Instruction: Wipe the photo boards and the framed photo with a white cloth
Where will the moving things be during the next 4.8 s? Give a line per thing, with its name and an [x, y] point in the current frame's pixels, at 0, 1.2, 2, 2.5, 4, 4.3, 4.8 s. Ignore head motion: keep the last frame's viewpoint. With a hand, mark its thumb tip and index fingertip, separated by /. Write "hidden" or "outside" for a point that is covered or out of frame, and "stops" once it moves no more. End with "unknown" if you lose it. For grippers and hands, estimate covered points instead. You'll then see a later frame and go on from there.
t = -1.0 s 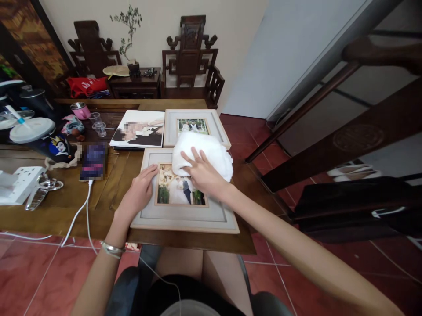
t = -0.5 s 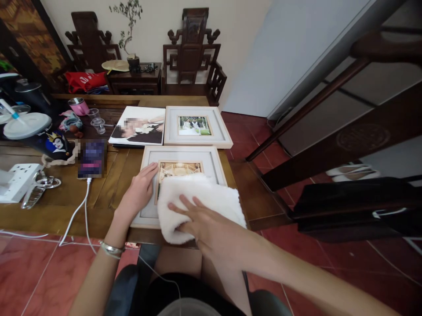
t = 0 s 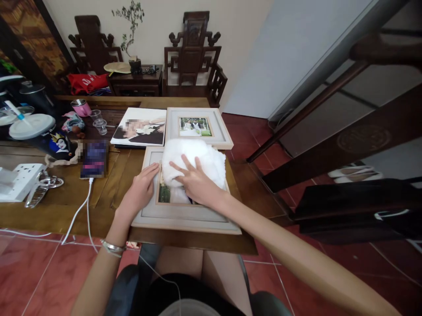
white fluffy cloth: [193, 166] [180, 184] [181, 209] [179, 162] [238, 183] [230, 159] [244, 205]
left hand: [152, 179]/[163, 167] [149, 182]/[150, 153] [154, 176]/[158, 158] [157, 177]/[157, 158] [150, 181]/[163, 170] stops
right hand: [190, 184]/[173, 182] [163, 204]/[154, 197] [159, 238]/[151, 228] [164, 180]/[158, 175] [244, 202]/[220, 203] [228, 174]/[209, 172] [261, 241]/[228, 238]

